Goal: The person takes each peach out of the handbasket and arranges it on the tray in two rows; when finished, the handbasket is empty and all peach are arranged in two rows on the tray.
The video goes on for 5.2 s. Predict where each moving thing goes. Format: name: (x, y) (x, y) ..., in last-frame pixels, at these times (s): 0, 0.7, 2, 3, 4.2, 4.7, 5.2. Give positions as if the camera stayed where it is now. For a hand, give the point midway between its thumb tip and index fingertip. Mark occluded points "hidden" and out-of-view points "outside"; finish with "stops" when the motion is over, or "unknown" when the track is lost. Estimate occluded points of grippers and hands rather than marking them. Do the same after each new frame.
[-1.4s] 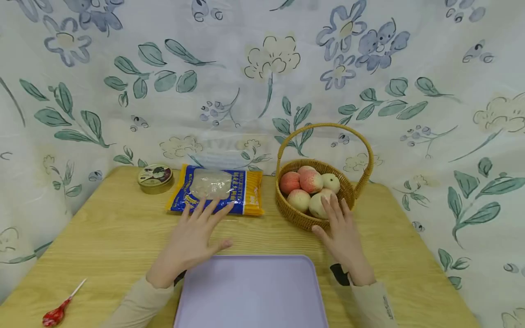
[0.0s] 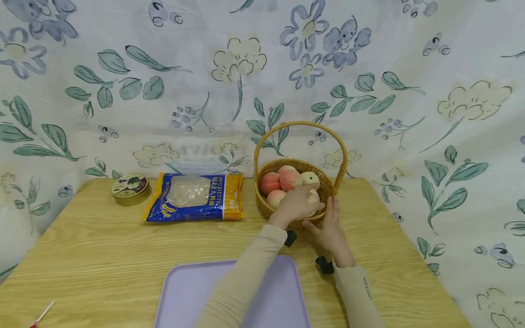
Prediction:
pink and cream peach: (309, 200) (302, 203) (277, 270) stops
pink and cream peach: (290, 179) (290, 179) (290, 179) (293, 185) (299, 182) (283, 197) (248, 256)
left hand: (316, 194) (306, 199) (283, 258) (293, 171) (299, 176) (280, 191) (248, 250)

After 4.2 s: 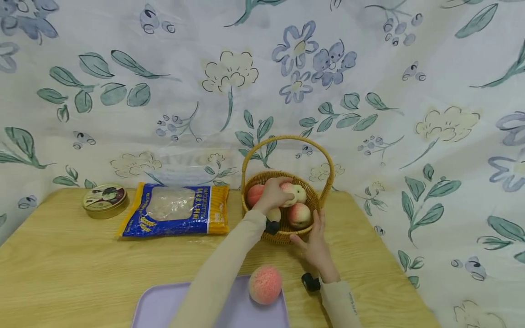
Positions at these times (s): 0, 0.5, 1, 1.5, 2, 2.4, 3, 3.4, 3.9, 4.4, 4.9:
pink and cream peach: (286, 194) (272, 209) (236, 272) (241, 286) (243, 290) stops
left hand: (287, 188) (269, 203) (236, 266) (242, 286) (250, 285) (264, 231) (289, 183) (296, 188) (298, 203) (301, 213) (295, 201)

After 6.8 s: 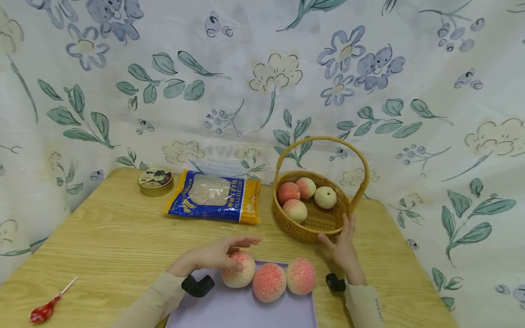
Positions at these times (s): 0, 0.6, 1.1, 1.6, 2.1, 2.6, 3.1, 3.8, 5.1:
pink and cream peach: (294, 211) (294, 211) (294, 211) (294, 211) (324, 219) (310, 208) (249, 203) (204, 257) (196, 270)
left hand: (248, 252) (295, 188) (316, 183) (308, 191) (328, 224) (312, 202) (251, 196) (208, 251) (197, 258)

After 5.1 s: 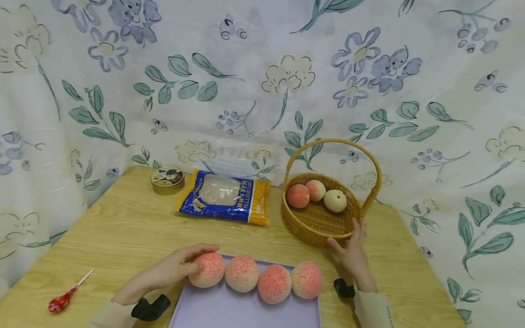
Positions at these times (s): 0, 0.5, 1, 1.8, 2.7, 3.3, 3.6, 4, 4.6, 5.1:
pink and cream peach: (298, 196) (298, 196) (298, 196) (302, 196) (314, 213) (325, 220) (318, 210) (319, 216) (307, 297) (305, 317)
left hand: (207, 257) (220, 227) (289, 176) (307, 171) (316, 200) (331, 217) (326, 202) (329, 212) (320, 295) (313, 320)

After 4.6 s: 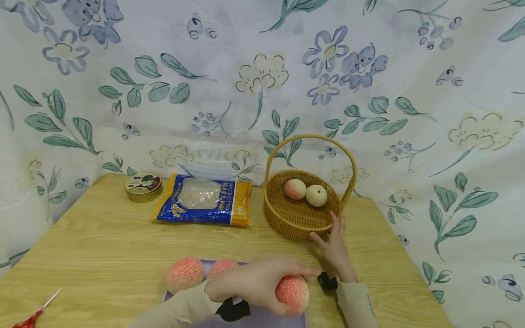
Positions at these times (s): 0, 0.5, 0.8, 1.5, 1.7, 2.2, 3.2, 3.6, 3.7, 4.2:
pink and cream peach: (291, 295) (291, 315) (289, 313) (285, 308) stops
pink and cream peach: (316, 195) (316, 195) (316, 195) (316, 195) (316, 195) (316, 195) (310, 198) (318, 208) (319, 210) (323, 197)
left hand: (302, 291) (296, 317) (295, 303) (316, 184) (310, 170) (308, 177) (319, 187) (318, 199) (319, 203) (325, 191)
right hand: (316, 222) (316, 222) (316, 223) (316, 224) (314, 224) (312, 231) (315, 235) (315, 235) (315, 236) (313, 227)

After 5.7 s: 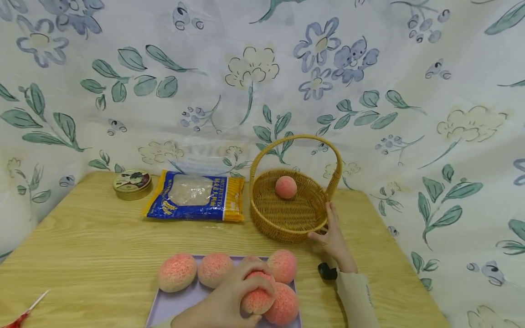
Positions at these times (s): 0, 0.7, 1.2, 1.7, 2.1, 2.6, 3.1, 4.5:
pink and cream peach: (257, 293) (239, 303) (229, 314) stops
pink and cream peach: (285, 188) (285, 188) (285, 188) (285, 188) (293, 186) (295, 187) hidden (222, 261)
left hand: (264, 304) (258, 301) (300, 201) (302, 164) (296, 177) (296, 189) unknown

